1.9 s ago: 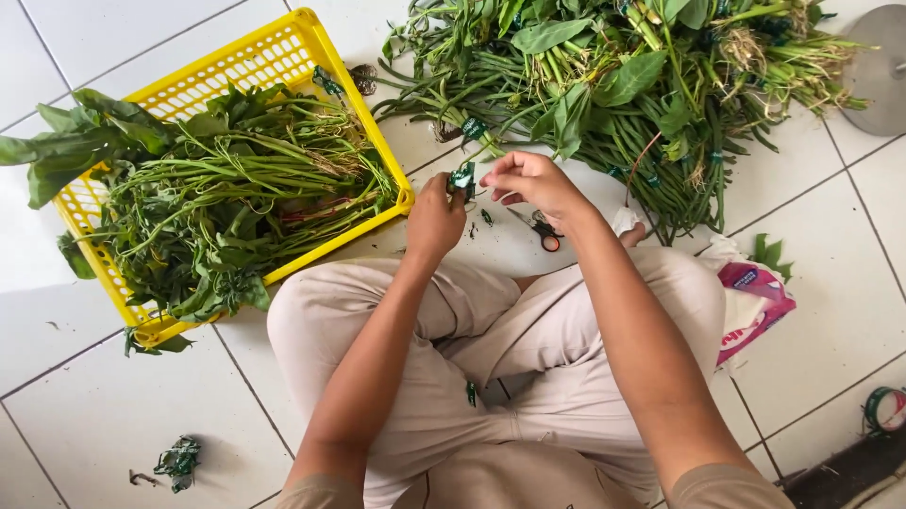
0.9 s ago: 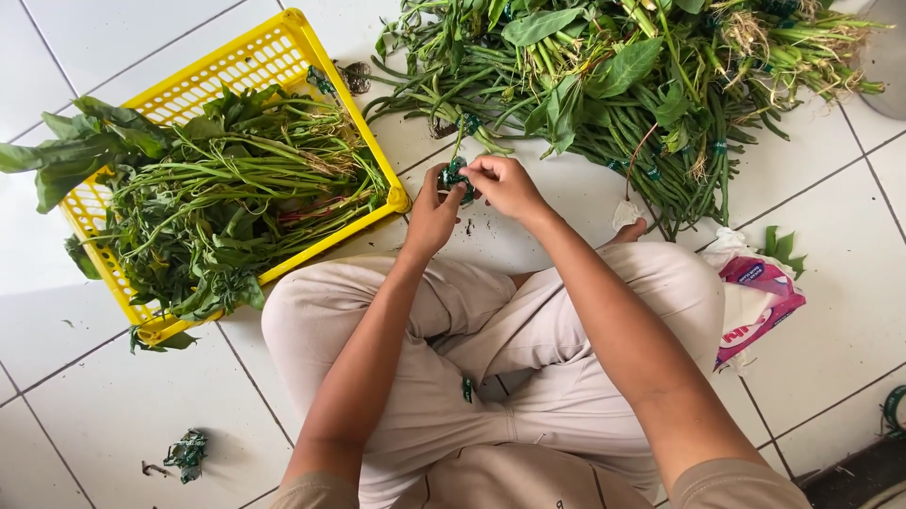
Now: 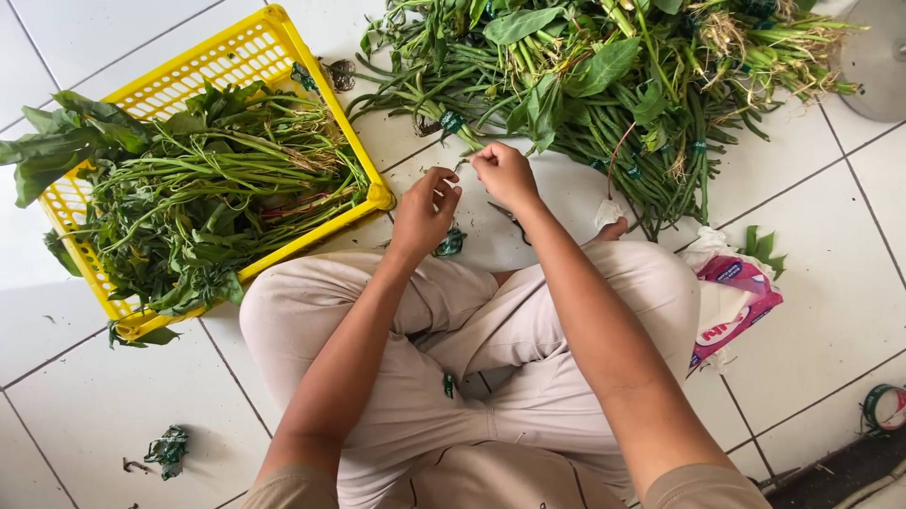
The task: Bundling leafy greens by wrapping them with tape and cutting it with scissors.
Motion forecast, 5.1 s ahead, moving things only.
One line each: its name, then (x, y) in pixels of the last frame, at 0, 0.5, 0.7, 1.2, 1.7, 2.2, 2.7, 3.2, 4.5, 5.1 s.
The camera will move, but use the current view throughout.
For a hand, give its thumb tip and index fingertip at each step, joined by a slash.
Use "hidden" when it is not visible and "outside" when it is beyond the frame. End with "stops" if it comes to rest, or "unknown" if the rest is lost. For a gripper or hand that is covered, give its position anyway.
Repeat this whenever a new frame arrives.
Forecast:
small scissors with black and orange handles: (512, 219) (512, 219) (512, 219) (512, 219) (512, 219) (512, 219) (512, 219) (512, 219) (512, 219) (538, 217)
bunch of leafy greens wrapped in green tape: hidden hidden hidden hidden hidden hidden outside outside (453, 145) (478, 203)
left hand: (456, 189)/(456, 180) (472, 197)/(474, 177) (519, 199)/(519, 179) (651, 195)/(663, 165) (631, 162)/(621, 99) (618, 154)/(615, 114) (598, 41)/(593, 7) outside (462, 171)/(461, 162) (463, 220)/(471, 183)
right hand: (474, 161)/(475, 165) (479, 195)/(483, 178) (594, 157)/(580, 137) (684, 152)/(697, 136) (671, 149)/(669, 160) (679, 136)/(674, 144) (645, 31)/(643, 33) (633, 20)/(636, 20) (538, 169)/(533, 165) (532, 239)/(545, 216)

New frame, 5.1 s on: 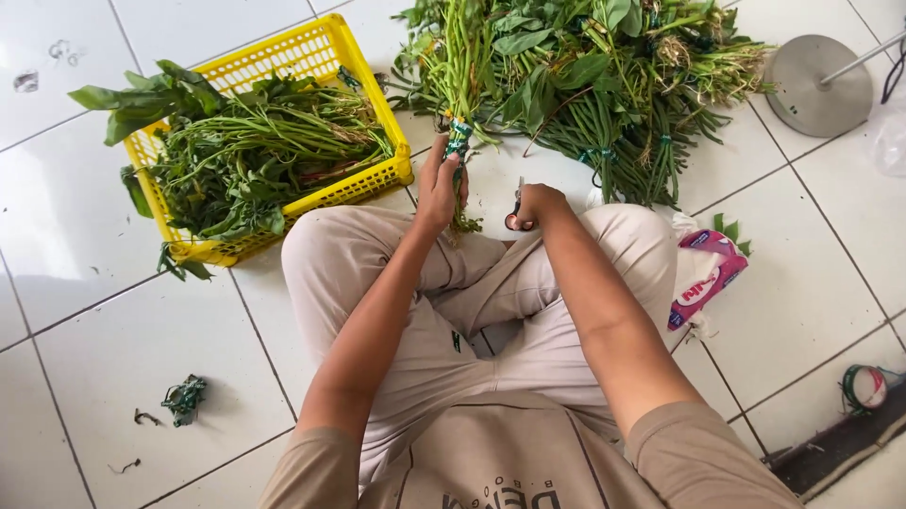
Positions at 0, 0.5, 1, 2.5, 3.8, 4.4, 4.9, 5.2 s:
small scissors with black and orange handles: (518, 206) (510, 204) (493, 189) (451, 153) (450, 150) (441, 172) (445, 178) (455, 156)
bunch of leafy greens wrapped in green tape: (460, 130) (467, 136) (454, 138) (409, 76) stops
left hand: (449, 154)/(456, 130) (462, 163)/(467, 140) (481, 168)/(470, 141) (418, 100)/(413, 92) (425, 100)/(405, 91) (401, 106)/(418, 107) (406, 106)/(436, 109) (410, 105)/(424, 106)
right hand: (514, 227)/(525, 210) (511, 223)/(522, 219) (498, 198)/(500, 194) (456, 167)/(450, 163) (462, 161)/(453, 169) (441, 195)/(447, 175) (440, 202)/(446, 182) (449, 177)/(457, 177)

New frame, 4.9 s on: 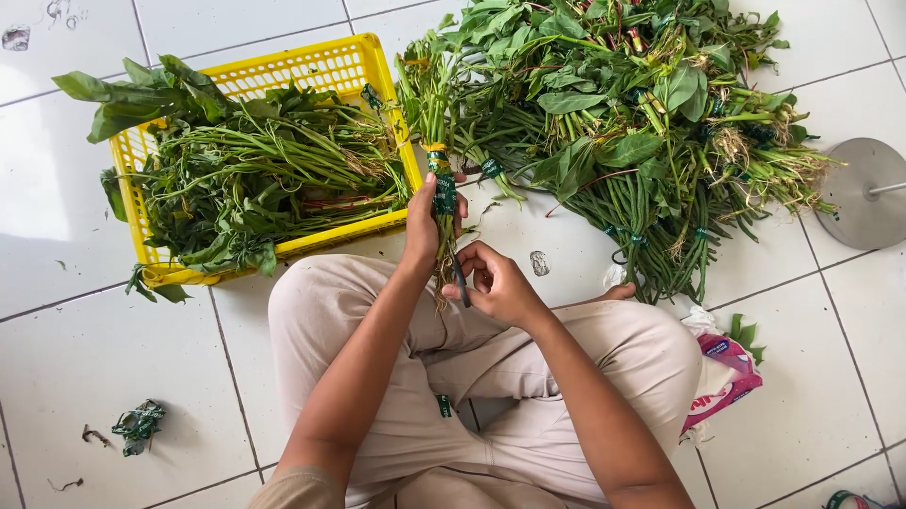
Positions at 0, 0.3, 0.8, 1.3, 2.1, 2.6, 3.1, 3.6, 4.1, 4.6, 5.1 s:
small scissors with black and orange handles: (459, 273) (475, 261) (475, 258) (475, 256) (475, 264) (478, 263) (477, 271) (475, 268) (476, 265) (467, 264) (465, 269)
left hand: (427, 176)/(459, 179) (432, 176)/(447, 173) (442, 181)/(456, 182) (445, 180)/(460, 182) (434, 181)/(470, 178) (440, 196)/(456, 187) (445, 197)/(456, 192) (444, 193)/(454, 195) (437, 184)/(455, 197) (426, 177)/(454, 197) (422, 175)/(450, 205)
right hand: (448, 292)/(458, 267) (463, 276)/(471, 271) (472, 269)/(478, 272) (468, 269)/(476, 268) (462, 281)/(474, 261) (471, 279)/(478, 273) (484, 285)/(481, 282) (468, 284)/(474, 276) (473, 279)/(478, 278) (457, 282)/(466, 274) (451, 290)/(463, 276)

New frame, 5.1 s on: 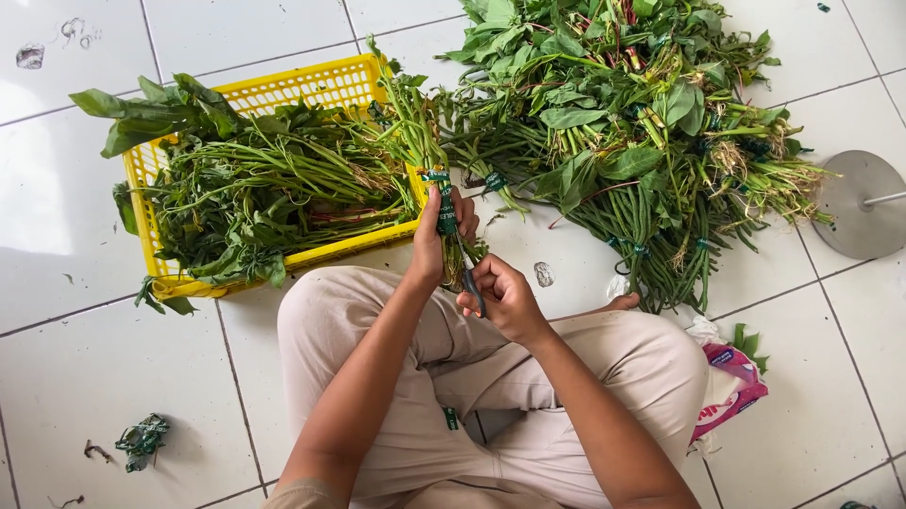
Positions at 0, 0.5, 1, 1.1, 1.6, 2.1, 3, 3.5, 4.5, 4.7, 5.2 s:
bunch of leafy greens wrapped in green tape: (436, 178) (434, 179) (433, 180) (433, 180) (443, 178) (440, 186) (445, 183) (453, 184) stops
left hand: (427, 187)/(454, 216) (425, 190)/(453, 220) (425, 191)/(453, 223) (425, 190)/(453, 222) (483, 188)/(437, 174) (434, 189)/(456, 206) (446, 189)/(460, 200) (440, 186)/(469, 198) (439, 187)/(466, 205) stops
right hand: (456, 299)/(467, 285) (459, 295)/(469, 286) (454, 298)/(467, 285) (455, 295)/(467, 286) (473, 290)/(491, 277) (460, 297)/(470, 287) (481, 292)/(486, 270) (467, 296)/(479, 284) (457, 295)/(477, 274) stops

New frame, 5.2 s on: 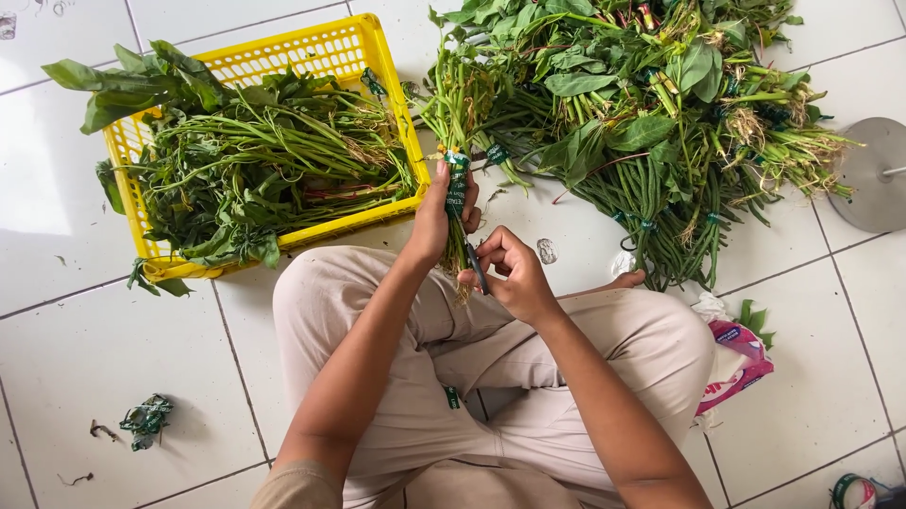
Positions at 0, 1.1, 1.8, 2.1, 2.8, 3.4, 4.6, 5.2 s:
bunch of leafy greens wrapped in green tape: (456, 158) (460, 161) (456, 160) (463, 164) (459, 163) (466, 165) (477, 168) (466, 167)
left hand: (433, 161)/(468, 182) (439, 175)/(474, 189) (431, 172)/(466, 189) (443, 178)/(479, 187) (439, 179)/(470, 185) (450, 181)/(481, 192) (454, 185)/(490, 196) (439, 185)/(471, 164)

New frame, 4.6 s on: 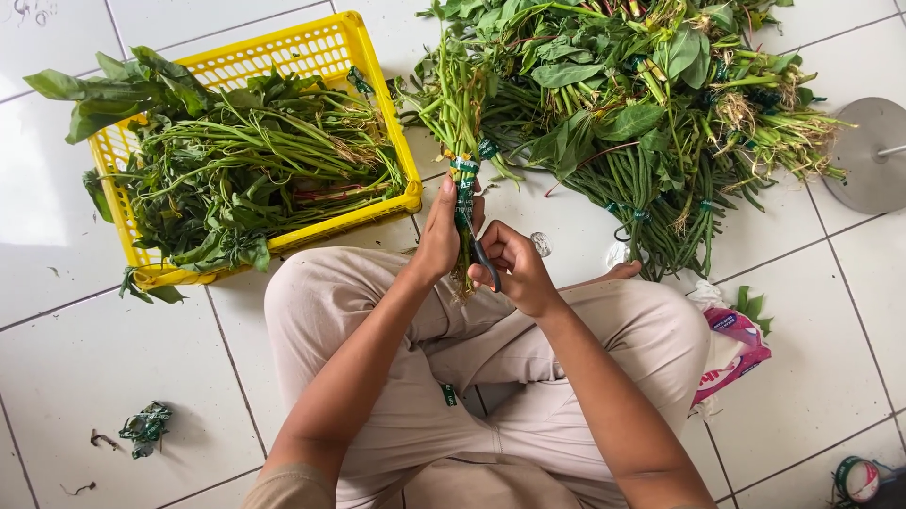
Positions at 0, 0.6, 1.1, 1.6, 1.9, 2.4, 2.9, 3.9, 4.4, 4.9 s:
small scissors with black and orange handles: (480, 253) (475, 254) (483, 251) (478, 250) (483, 245) (480, 246) (488, 246) (519, 224) (517, 226) (507, 225)
bunch of leafy greens wrapped in green tape: (464, 163) (454, 162) (467, 170) (459, 168) (467, 171) (465, 170) (442, 158) (469, 168) (479, 172) (478, 174)
left hand: (442, 180)/(479, 190) (427, 181)/(459, 158) (450, 191)/(461, 165) (428, 190)/(451, 159) (457, 200)/(458, 162) (445, 184)/(463, 156) (451, 194)/(456, 165) (456, 207)/(483, 181) (468, 201)/(479, 167) (473, 193)/(466, 176)
right hand: (464, 271)/(477, 255) (456, 268)/(472, 252) (472, 263)/(481, 256) (464, 267)/(476, 255) (474, 257)/(482, 255) (467, 256)/(478, 253) (477, 275)/(476, 249) (506, 221)/(511, 216) (517, 222)/(507, 224) (514, 242)/(499, 236)

